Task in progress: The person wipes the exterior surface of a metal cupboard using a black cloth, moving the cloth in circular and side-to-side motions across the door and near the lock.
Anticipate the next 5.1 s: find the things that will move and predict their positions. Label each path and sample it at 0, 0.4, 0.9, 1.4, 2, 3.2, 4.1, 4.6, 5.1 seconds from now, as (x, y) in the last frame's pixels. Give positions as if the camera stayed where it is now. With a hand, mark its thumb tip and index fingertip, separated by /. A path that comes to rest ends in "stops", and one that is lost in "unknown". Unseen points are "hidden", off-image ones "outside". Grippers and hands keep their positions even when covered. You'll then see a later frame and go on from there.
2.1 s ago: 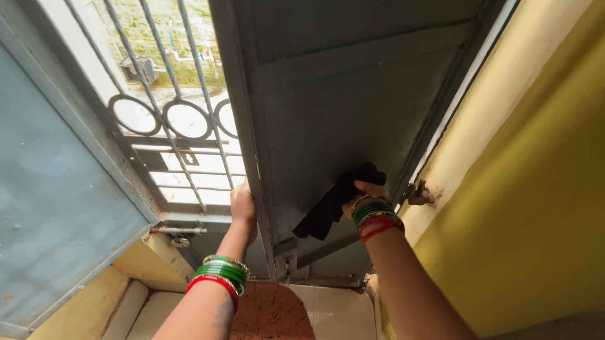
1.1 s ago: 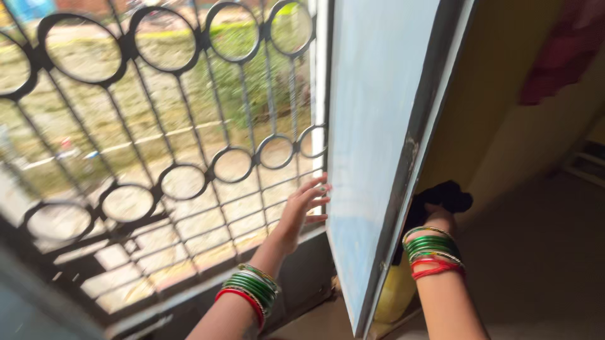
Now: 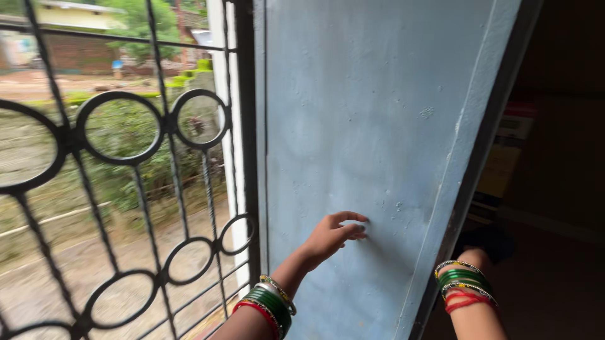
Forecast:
black cloth: (488, 242) (520, 205) (563, 176) (480, 69) (469, 115) outside outside outside outside
blue-grey metal door panel: (369, 165) (336, 145) outside stops
left hand: (357, 227)/(364, 222) (364, 221)/(361, 209) (371, 196)/(373, 180) (376, 95)/(394, 40) outside outside outside outside outside
right hand: (480, 246)/(476, 250) (496, 212)/(494, 218) (566, 167)/(588, 151) (453, 74)/(482, 3) (457, 133)/(455, 62) outside outside outside outside

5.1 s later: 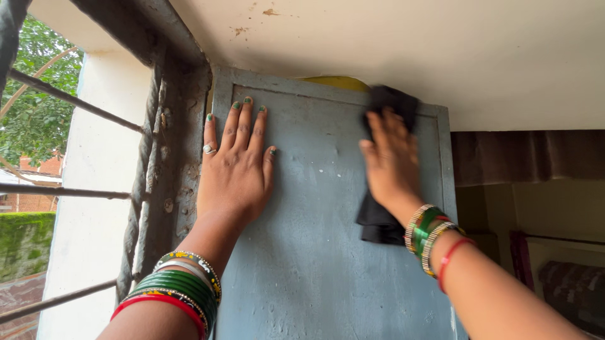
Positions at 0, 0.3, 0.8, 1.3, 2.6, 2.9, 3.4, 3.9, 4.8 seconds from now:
black cloth: (388, 164) (391, 170) (265, 141) (247, 218) (417, 243) (337, 295) (375, 212) (334, 318) (386, 305)
left hand: (270, 149)/(258, 108) (270, 153)/(258, 111) (228, 138)/(198, 89) (250, 257)/(254, 206) (232, 246)/(199, 192) (218, 245)/(194, 195) (217, 254)/(198, 204) (220, 250)/(200, 202) (222, 254)/(203, 205)
right hand: (364, 143)/(373, 115) (358, 143)/(374, 118) (212, 156)/(208, 103) (198, 263)/(183, 208) (390, 219)/(410, 189) (287, 298)/(296, 247) (344, 192)/(356, 161) (290, 317)/(294, 270) (351, 287)/(368, 251)

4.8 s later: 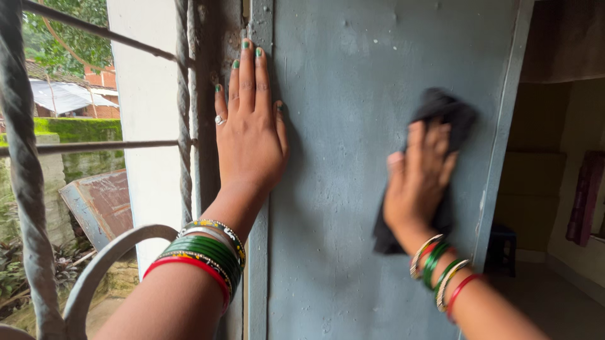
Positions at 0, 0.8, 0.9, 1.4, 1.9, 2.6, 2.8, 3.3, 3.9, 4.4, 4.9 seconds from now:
black cloth: (425, 170) (463, 125) (457, 152) (364, 117) (464, 176) (381, 101) (386, 94) (390, 90) (480, 134) (473, 117) (415, 124)
left hand: (274, 106)/(256, 51) (276, 108)/(262, 54) (277, 107)/(262, 54) (278, 112)/(262, 59) (276, 110)/(263, 56) (291, 114)/(294, 73) (313, 100)/(307, 61) (373, 76)/(364, 19) (384, 86)/(378, 30) (379, 87)/(375, 35) (376, 90)/(374, 37)
right hand: (393, 152)/(418, 120) (445, 94)/(472, 66) (445, 120)/(476, 99) (324, 118)/(329, 78) (438, 152)/(471, 125) (351, 79)/(364, 29) (354, 76)/(371, 25) (365, 74)/(379, 27) (457, 101)/(492, 71) (452, 95)/(470, 60) (388, 130)/(393, 86)

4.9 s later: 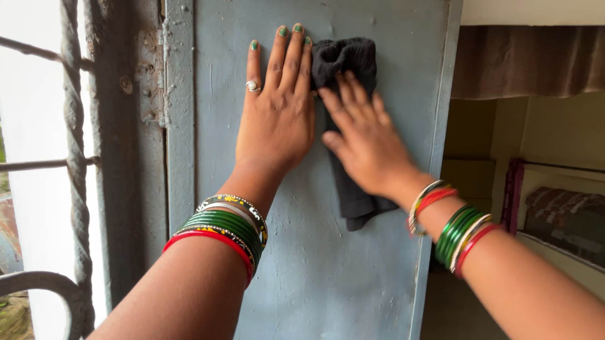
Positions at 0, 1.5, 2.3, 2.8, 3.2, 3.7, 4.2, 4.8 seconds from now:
black cloth: (354, 130) (270, 95) (291, 131) (265, 127) (218, 105) (234, 115) (269, 135) (251, 132)
left hand: (310, 96)/(302, 40) (314, 99)/(277, 18) (293, 131)/(302, 72) (287, 130)/(284, 61) (244, 101)/(260, 49) (259, 118)/(264, 45) (280, 131)/(290, 68) (269, 130)/(282, 69)
right hand: (328, 138)/(329, 93) (330, 75)/(345, 31) (332, 75)/(348, 33) (337, 78)/(347, 35) stops

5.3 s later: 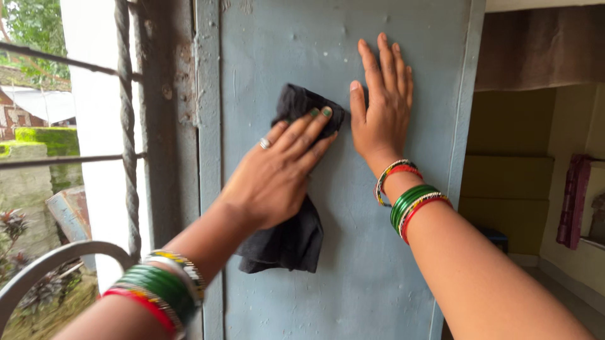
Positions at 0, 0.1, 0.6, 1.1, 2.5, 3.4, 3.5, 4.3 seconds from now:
black cloth: (295, 179) (273, 149) (300, 183) (293, 179) (258, 138) (227, 151) (243, 184) (234, 133)
left hand: (305, 177)/(329, 128) (282, 139)/(302, 90) (332, 186)/(340, 136) (318, 182)/(319, 124) (285, 138)/(268, 78) (242, 170)/(251, 114) (258, 193)/(268, 135) (276, 131)/(249, 69)
right hand: (357, 82)/(364, 39) (358, 84)/(366, 43) (358, 83)/(365, 42) (354, 78)/(361, 37) (305, 96)/(315, 50) (286, 111)/(290, 63) stops

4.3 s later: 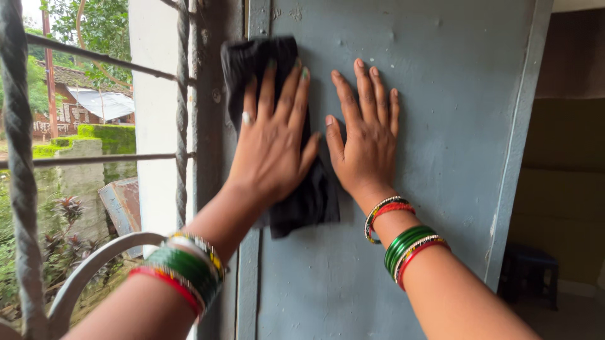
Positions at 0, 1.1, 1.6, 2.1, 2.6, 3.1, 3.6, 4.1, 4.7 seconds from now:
black cloth: (282, 134) (282, 186) (289, 183) (282, 67) (275, 11) (270, 8) outside outside outside
left hand: (322, 135)/(301, 72) (323, 178)/(308, 126) (329, 180)/(314, 130) (318, 54)/outside outside outside outside outside outside

